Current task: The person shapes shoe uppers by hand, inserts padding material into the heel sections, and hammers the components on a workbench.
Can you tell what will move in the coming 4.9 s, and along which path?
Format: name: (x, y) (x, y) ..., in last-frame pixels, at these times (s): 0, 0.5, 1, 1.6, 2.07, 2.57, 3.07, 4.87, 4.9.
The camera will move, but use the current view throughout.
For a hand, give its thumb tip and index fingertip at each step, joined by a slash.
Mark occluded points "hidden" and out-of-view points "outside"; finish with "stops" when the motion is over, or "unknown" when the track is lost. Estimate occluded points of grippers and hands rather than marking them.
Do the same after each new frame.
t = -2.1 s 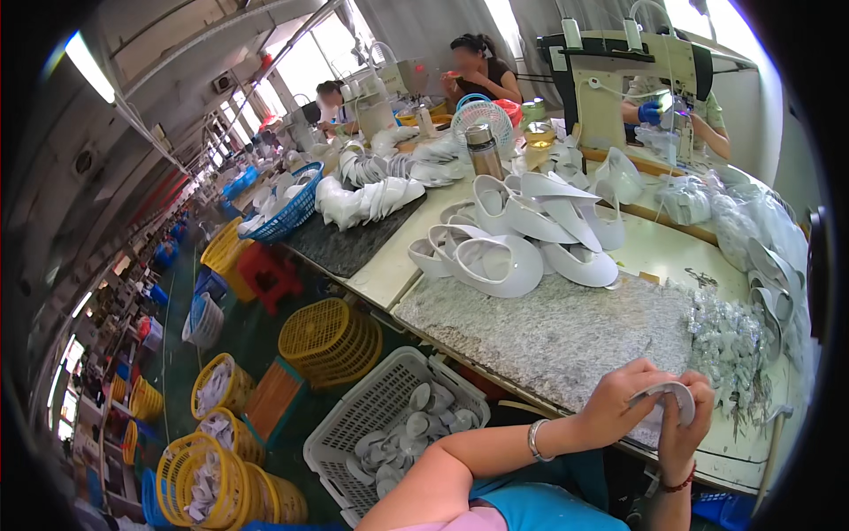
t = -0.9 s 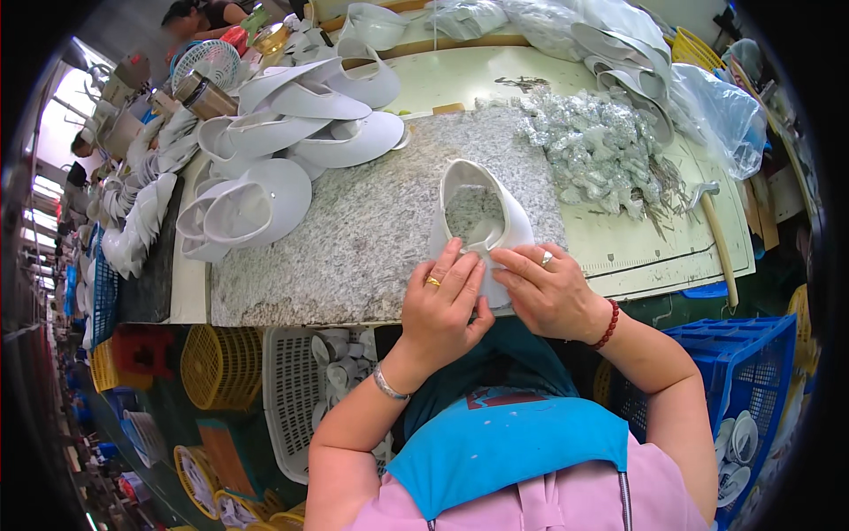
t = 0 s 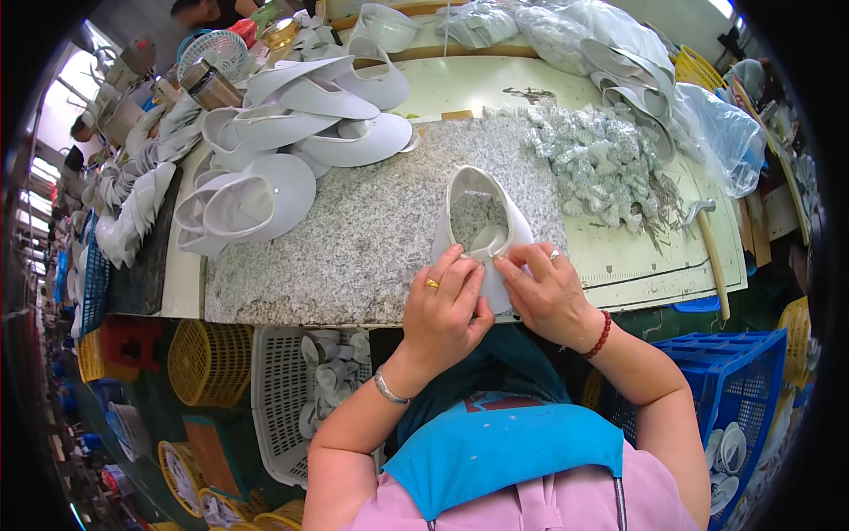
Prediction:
wooden-handled hammer: (710, 243) (710, 243) (710, 243) (710, 243) (710, 243) (710, 243) (710, 243) (594, 217) (583, 227)
left hand: (478, 298)/(480, 270) (478, 300)/(480, 271) (480, 299)/(480, 266) (476, 298)/(483, 268) (468, 289)/(480, 267) (472, 288)/(479, 272) (474, 292)/(479, 281) (479, 289)/(488, 252) (477, 288)/(486, 251)
right hand: (515, 282)/(502, 259) (515, 287)/(498, 262) (519, 274)/(503, 260) (517, 274)/(502, 261) (514, 276)/(500, 262) (506, 271)/(484, 258) (518, 278)/(492, 261) (599, 239)/(600, 236) (578, 250)/(580, 240)

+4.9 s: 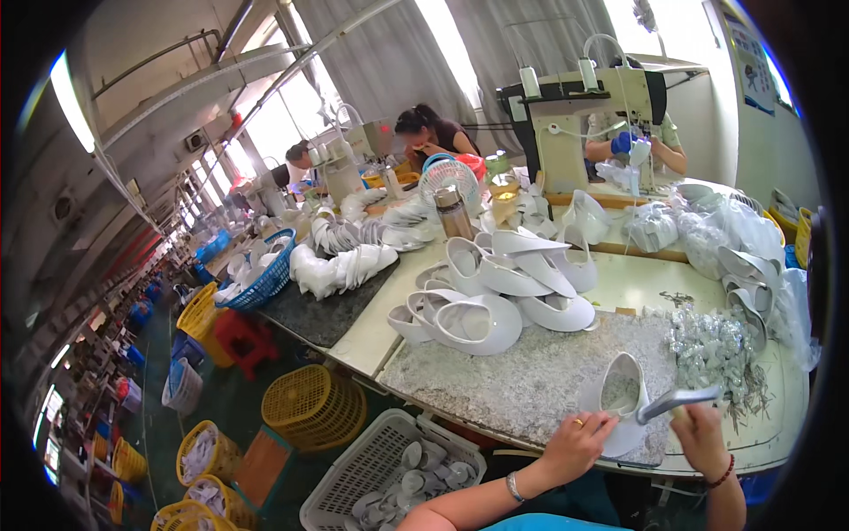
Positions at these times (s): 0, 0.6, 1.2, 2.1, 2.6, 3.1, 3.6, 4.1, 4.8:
white shoe upper: (618, 402) (619, 403) (622, 406) (612, 403) (615, 406) (619, 406) (618, 402) (618, 402) (480, 299)
wooden-handled hammer: (683, 405) (658, 415) (660, 416) (655, 410) (705, 406) (754, 412) (643, 422) (660, 413) (789, 402)
left hand: (596, 442)/(613, 415) (596, 445)/(617, 416) (597, 443)/(611, 429) (594, 436)/(597, 431) (592, 437)/(613, 411) (595, 438)/(613, 414) (590, 436)/(599, 411) (591, 432)/(606, 399) (484, 332)/(477, 303)
right hand: (675, 423)/(678, 416) (648, 436)/(656, 433) (646, 439)/(652, 433) (645, 428)/(643, 416) (690, 417)/(689, 404) (749, 417)/(743, 432) (626, 436)/(629, 425) (641, 433)/(643, 422) (786, 406)/(792, 396)

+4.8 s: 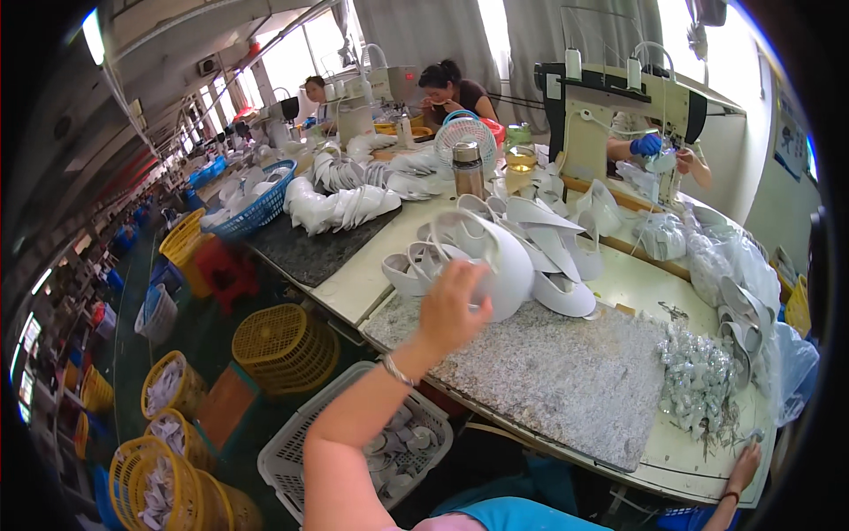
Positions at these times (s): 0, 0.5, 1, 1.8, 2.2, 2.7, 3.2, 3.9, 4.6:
white shoe upper: (486, 263) (470, 299) stops
left hand: (485, 297)/(485, 266) (444, 238)/(432, 226) (409, 241)/(410, 236) (527, 214)/(546, 195) (530, 382)/(546, 364) (530, 383)/(539, 363) (542, 380)/(551, 361) (541, 382)/(549, 362) (539, 387)/(548, 367)
right hand: (748, 450)/(755, 443) (748, 448)/(754, 442) (750, 447)/(756, 440) (743, 442)/(750, 436) (753, 422)/(761, 409) (748, 321)/(762, 297) (759, 323)/(767, 304) (750, 317)/(757, 299) (747, 318)/(753, 304)

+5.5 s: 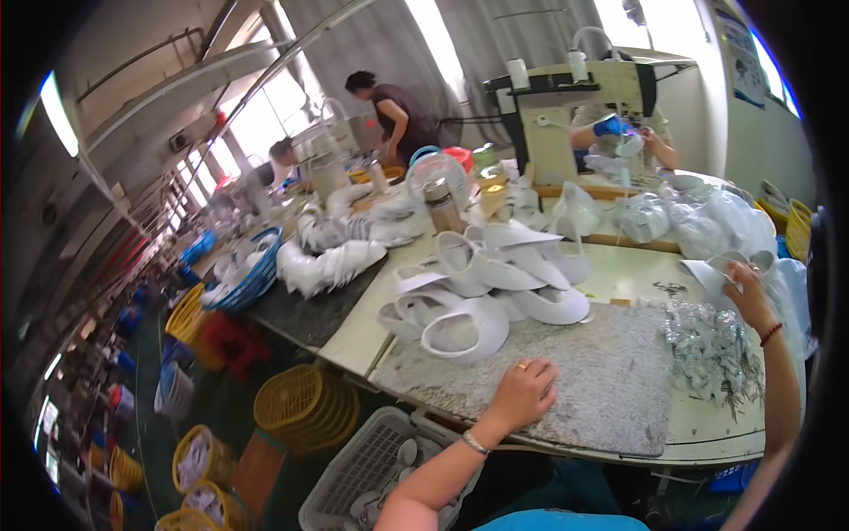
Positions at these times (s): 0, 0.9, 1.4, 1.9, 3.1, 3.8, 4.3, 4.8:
white shoe upper: (710, 277) (674, 307) (668, 315) (668, 310) (573, 361) (549, 365) (553, 372) (544, 366)
nested stack of white shoe uppers: (738, 276) (715, 290) (721, 292) (726, 277) (723, 288) stops
left hand: (547, 387)/(549, 368) (673, 355)/(686, 319) (682, 334)/(683, 323) (662, 325)/(666, 324) (561, 394)/(563, 365) (565, 388)/(559, 355) (565, 408)/(563, 374) (627, 351)/(618, 293)
right hand: (729, 287)/(737, 280) (704, 314)/(709, 302) (712, 314)/(711, 294) (741, 273)/(738, 267) (710, 383)/(712, 367) (707, 388)/(708, 376) (711, 393)/(710, 389) (709, 380)/(709, 375)

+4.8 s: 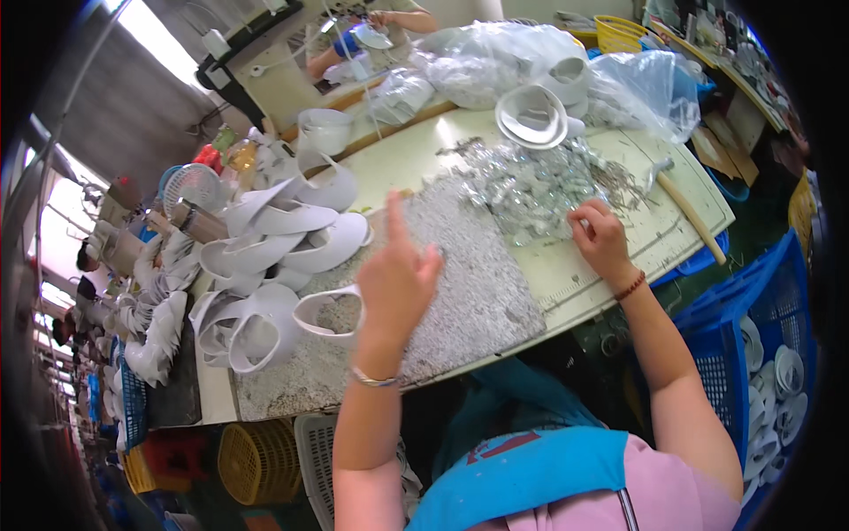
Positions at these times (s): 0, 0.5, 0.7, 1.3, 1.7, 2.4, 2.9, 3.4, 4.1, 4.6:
left hand: (436, 252)/(389, 197) (506, 277)/(488, 224) (523, 306)/(517, 257) (513, 318)/(516, 297) (515, 319)/(518, 300) (516, 317)/(517, 300) (515, 317)/(518, 301) (513, 318)/(515, 303) (519, 240)/(525, 217) (524, 212)/(517, 208)
right hand: (576, 219)/(572, 215) (583, 226)/(581, 223) (584, 220)/(582, 217) (612, 200)/(605, 181) (624, 207)/(621, 191) (608, 208)/(611, 206) (609, 201)/(614, 205) (608, 197)/(613, 203) (605, 203)/(605, 202) (608, 201)/(607, 198)

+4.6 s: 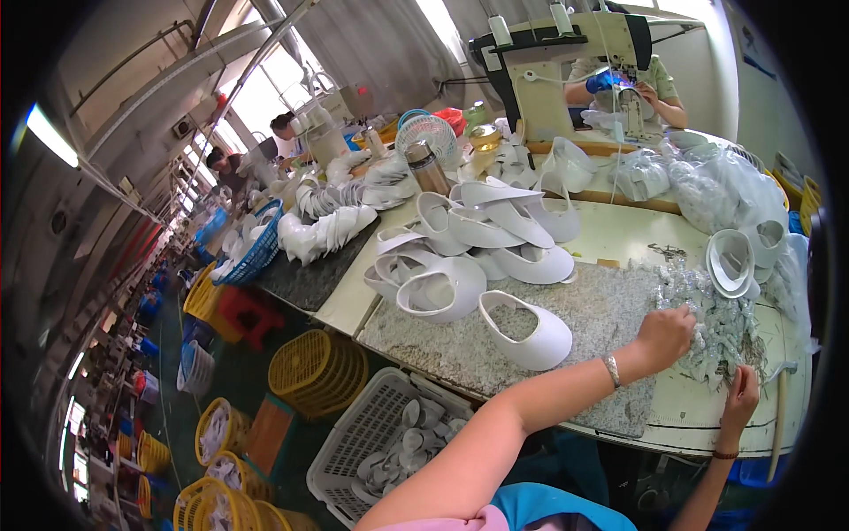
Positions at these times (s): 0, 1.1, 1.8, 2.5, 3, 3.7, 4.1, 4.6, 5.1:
small silvery bow ornament: (692, 316) (645, 354) (611, 381) (606, 388) (608, 385) (611, 384) (608, 382) (597, 375) (600, 382)
left hand: (683, 337)/(681, 332) (637, 350)/(645, 343) (612, 387)/(617, 372) (604, 376)/(616, 374) (611, 388)/(620, 376) (614, 394)/(623, 369) (610, 390)/(616, 373) (588, 377)/(598, 357) (592, 384)/(600, 367)
right hand: (739, 371)/(739, 369) (716, 371)/(712, 374) (626, 393)/(627, 396) (617, 390)/(619, 392) (619, 382)/(621, 386) (623, 386)/(622, 389) (622, 389)/(620, 388) (613, 389)/(611, 377) (617, 400)/(616, 390)

